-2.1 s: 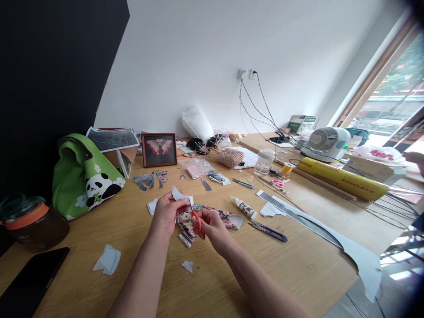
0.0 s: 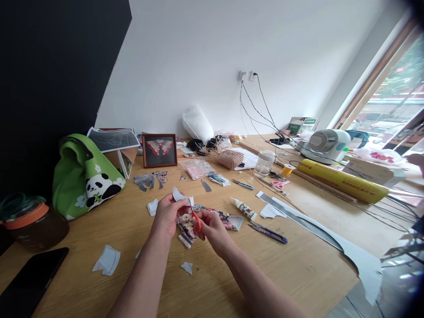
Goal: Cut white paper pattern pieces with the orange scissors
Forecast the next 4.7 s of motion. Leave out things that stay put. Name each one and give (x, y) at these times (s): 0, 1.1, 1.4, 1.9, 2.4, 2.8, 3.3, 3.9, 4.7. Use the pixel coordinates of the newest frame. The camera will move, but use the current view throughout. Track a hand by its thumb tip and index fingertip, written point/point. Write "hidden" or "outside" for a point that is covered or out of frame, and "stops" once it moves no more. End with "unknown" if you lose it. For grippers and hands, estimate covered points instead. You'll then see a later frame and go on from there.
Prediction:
orange-handled scissors: (195, 218) (196, 217) (196, 217) (196, 216) (196, 216) (196, 216) (195, 220) (194, 224) (192, 226)
left hand: (190, 200)/(185, 194) (191, 201)/(185, 194) (191, 201)/(185, 195) (191, 202)/(186, 195) (192, 202)/(186, 194) (192, 201)/(186, 194) (187, 200)/(182, 191) (188, 207)/(183, 195) (186, 211)/(186, 198)
right hand: (192, 216)/(197, 224) (192, 215)/(198, 223) (192, 216)/(197, 224) (193, 215)/(197, 223) (192, 215)/(198, 223) (193, 215)/(198, 222) (193, 219)/(197, 226) (192, 225)/(196, 231) (190, 228)/(196, 232)

